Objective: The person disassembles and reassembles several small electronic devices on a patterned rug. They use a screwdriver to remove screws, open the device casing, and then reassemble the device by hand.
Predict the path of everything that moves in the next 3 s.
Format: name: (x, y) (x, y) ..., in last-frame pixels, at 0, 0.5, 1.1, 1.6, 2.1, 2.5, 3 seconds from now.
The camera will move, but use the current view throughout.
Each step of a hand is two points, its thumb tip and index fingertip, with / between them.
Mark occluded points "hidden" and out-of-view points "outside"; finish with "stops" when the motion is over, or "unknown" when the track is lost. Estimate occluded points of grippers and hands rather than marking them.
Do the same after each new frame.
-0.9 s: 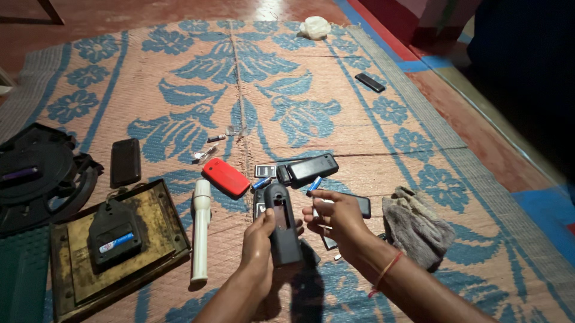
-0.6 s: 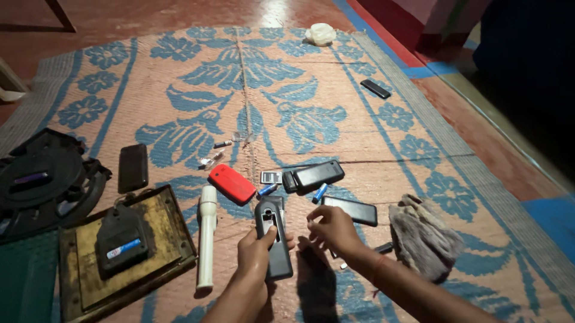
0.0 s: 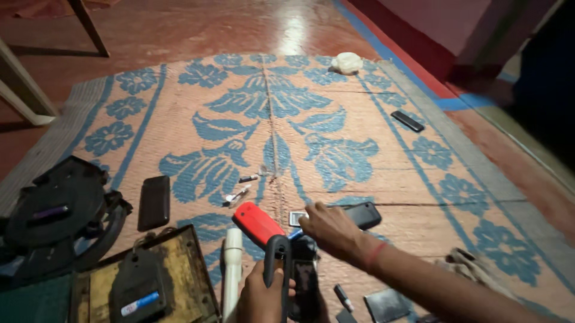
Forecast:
black remote control: (279, 274) (257, 243) (268, 255) (300, 264) (332, 265) (333, 271) (331, 271)
small black and white battery: (248, 178) (263, 184) (284, 193) (301, 228) hidden hidden hidden
left hand: (280, 269)/(283, 262) (259, 238)/(258, 233) (265, 252)/(272, 244) (285, 251)/(303, 250) (318, 257)/(332, 246) (321, 263)/(336, 254) (319, 259)/(332, 250)
right hand: (310, 233)/(308, 225) (246, 202)/(233, 177) (282, 199)/(280, 192) (303, 230)/(300, 221) (341, 240)/(340, 229) (341, 252)/(343, 244) (340, 255)/(343, 249)

